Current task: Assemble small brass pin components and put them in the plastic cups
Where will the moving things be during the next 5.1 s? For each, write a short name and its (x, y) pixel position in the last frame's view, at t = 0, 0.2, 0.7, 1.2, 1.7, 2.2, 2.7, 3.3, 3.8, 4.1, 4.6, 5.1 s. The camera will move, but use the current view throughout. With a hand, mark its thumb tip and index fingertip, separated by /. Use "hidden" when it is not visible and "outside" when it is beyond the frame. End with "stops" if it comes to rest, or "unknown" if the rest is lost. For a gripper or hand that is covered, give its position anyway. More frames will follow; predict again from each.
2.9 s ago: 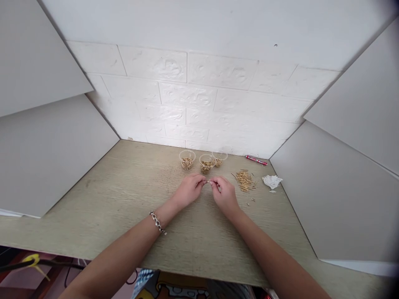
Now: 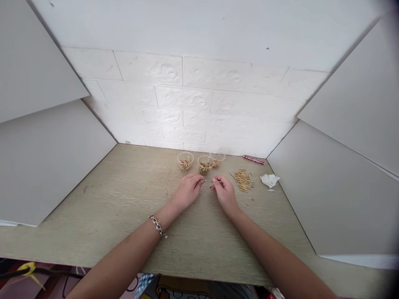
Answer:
right hand: (214, 179)/(213, 181) (215, 179)/(212, 182) (212, 181)/(211, 181) (213, 181)/(210, 182) (210, 184)/(208, 184) (211, 184)/(208, 185) (211, 184)/(209, 186) (211, 184)/(208, 186) (211, 184)/(207, 187) (211, 184)/(207, 187) (212, 185)/(209, 187) (213, 186)/(210, 189)

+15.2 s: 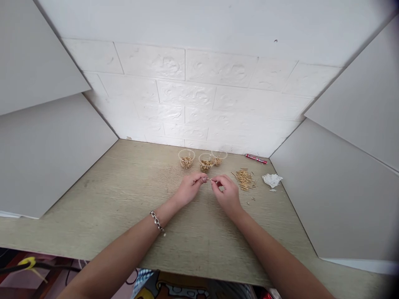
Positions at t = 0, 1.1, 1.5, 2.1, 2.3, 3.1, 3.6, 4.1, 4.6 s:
left hand: (206, 178)/(209, 181) (205, 182)/(209, 182) (206, 182)/(209, 186) (204, 184)/(208, 185) (205, 183)/(208, 188) (206, 183)/(206, 189) (204, 183)/(207, 186) (206, 181)/(209, 183) (208, 183)/(211, 182)

